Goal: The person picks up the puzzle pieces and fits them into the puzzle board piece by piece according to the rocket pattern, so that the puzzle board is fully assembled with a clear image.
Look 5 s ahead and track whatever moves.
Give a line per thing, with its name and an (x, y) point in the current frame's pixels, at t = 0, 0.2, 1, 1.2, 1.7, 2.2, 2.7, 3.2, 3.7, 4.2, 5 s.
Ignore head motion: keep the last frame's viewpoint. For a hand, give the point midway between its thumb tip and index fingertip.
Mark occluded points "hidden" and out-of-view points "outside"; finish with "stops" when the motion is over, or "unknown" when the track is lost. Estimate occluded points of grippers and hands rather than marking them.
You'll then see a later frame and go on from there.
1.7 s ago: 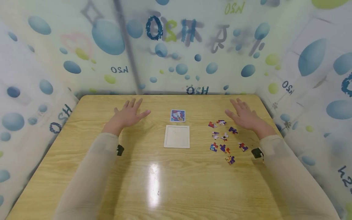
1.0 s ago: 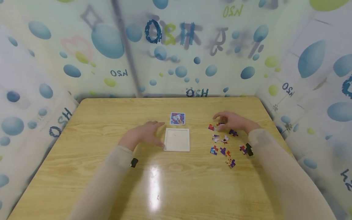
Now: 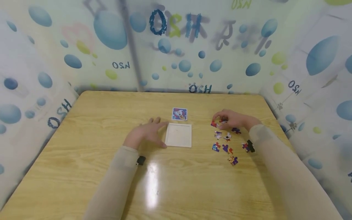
red corner puzzle piece: (215, 123) (214, 124) (214, 123) (215, 123) (215, 123) (213, 115) (184, 114) (174, 126) stops
right hand: (213, 124) (212, 124) (213, 123) (213, 124) (213, 124) (210, 116) (182, 117) (171, 127) (170, 130) (170, 129) (183, 120)

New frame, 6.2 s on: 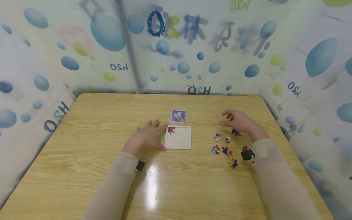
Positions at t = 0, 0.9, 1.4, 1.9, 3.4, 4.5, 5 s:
red, white and purple edge puzzle piece: hidden (224, 124) (224, 124) (224, 124) (224, 124) (206, 122) (186, 127)
right hand: (218, 119) (222, 125) (222, 125) (223, 125) (223, 125) (205, 122) (185, 129)

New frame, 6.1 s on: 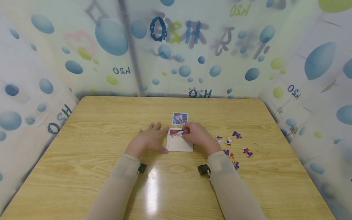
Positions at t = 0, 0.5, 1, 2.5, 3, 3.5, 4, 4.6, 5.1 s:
right hand: (179, 133) (178, 134) (178, 134) (212, 121) (224, 124) (230, 126) (236, 127) (233, 133) (232, 134)

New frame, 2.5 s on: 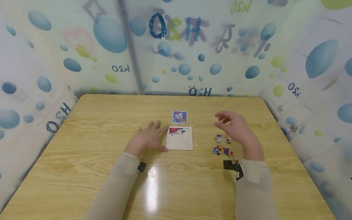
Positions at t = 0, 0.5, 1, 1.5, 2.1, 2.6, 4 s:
right hand: (211, 120) (224, 122) (230, 124) (236, 125) (233, 131) (232, 133) (233, 137)

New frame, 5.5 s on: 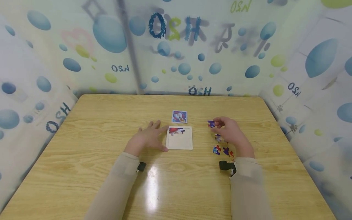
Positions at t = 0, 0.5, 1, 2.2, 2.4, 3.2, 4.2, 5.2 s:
dark purple corner puzzle piece: (212, 124) (193, 128) (187, 130) stops
right hand: (209, 125) (191, 128) (185, 131) (184, 132) (184, 132) (184, 132) (210, 121) (218, 134)

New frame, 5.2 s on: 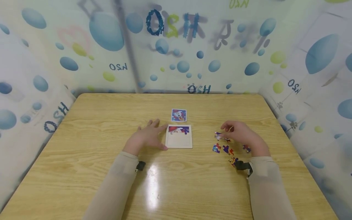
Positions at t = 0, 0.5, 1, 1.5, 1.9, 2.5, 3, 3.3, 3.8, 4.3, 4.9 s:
white and lilac edge puzzle piece: (218, 136) (218, 136) (218, 136) (218, 136) (218, 136) (218, 135) (215, 137) (215, 137) (215, 137) (214, 137) (208, 130)
right hand: (218, 133) (224, 133) (226, 136) (226, 136) (226, 136) (215, 136) (213, 137) (213, 136) (213, 138) (214, 137) (209, 129)

